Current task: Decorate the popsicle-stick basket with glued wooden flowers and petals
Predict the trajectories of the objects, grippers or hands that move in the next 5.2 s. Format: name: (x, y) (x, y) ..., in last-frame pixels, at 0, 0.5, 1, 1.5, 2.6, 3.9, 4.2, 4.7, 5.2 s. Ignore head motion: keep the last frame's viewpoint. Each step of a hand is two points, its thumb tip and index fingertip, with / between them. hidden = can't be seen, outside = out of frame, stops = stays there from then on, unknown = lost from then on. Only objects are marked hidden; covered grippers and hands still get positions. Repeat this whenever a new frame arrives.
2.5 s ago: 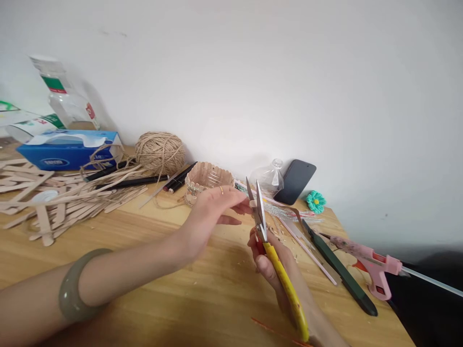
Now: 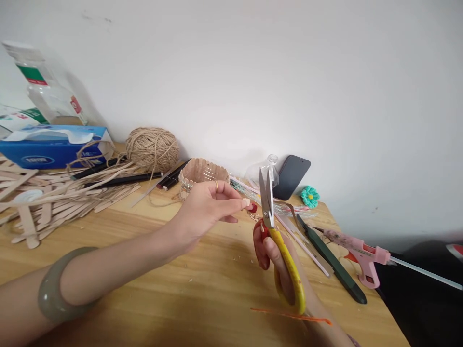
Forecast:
scissors with yellow and red handles: (271, 229) (264, 240) (260, 241) (262, 240) (265, 242) (264, 244) (263, 244) (263, 244) (266, 239)
right hand: (263, 235)/(262, 251) (254, 253)/(251, 252) (252, 253)/(248, 251) (255, 253)/(248, 252) (244, 255)/(240, 249) (243, 250)/(245, 256) (252, 252)/(261, 264) (249, 252)/(260, 264) (260, 247)/(256, 259)

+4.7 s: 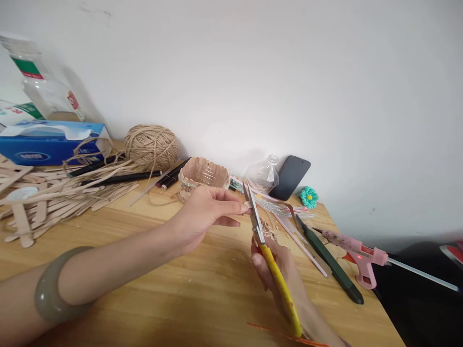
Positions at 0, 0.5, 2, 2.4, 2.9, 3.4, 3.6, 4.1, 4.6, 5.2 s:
left hand: (252, 205)/(245, 208) (249, 198)/(239, 199) (247, 200)/(243, 201) stops
right hand: (249, 252)/(259, 264) (260, 247)/(255, 259) (249, 254)/(250, 259) (248, 252)/(250, 260) (248, 250)/(254, 261) (247, 249)/(255, 260) (247, 250)/(255, 261) (249, 253)/(250, 256) stops

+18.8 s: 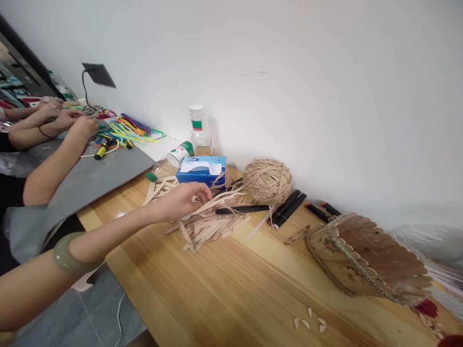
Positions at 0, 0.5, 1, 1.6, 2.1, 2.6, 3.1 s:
scissors with yellow and red handles: hidden hidden hidden (269, 247) (330, 297) outside hidden
wooden popsicle stick: (207, 205) (203, 206) (236, 240) (242, 239) (287, 287) outside hidden
left hand: (203, 204)/(211, 202) (220, 213)/(217, 201) (246, 238)/(244, 228) (255, 234)/(247, 229) (222, 169)/(226, 170) outside unknown

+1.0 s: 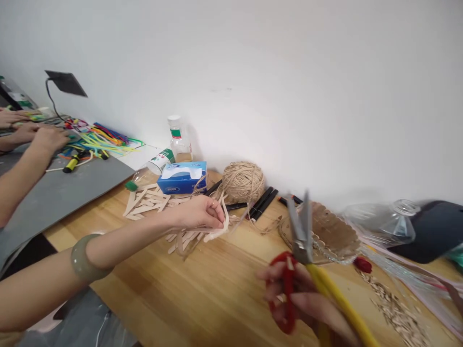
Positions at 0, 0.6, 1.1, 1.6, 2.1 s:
scissors with yellow and red handles: hidden (243, 234) (287, 263) (353, 321) hidden
wooden popsicle stick: (216, 233) (222, 231) (257, 262) (310, 297) hidden
left hand: (225, 230)/(223, 222) (232, 225)/(226, 222) (201, 172)/(206, 173) (321, 282)/(325, 287) outside

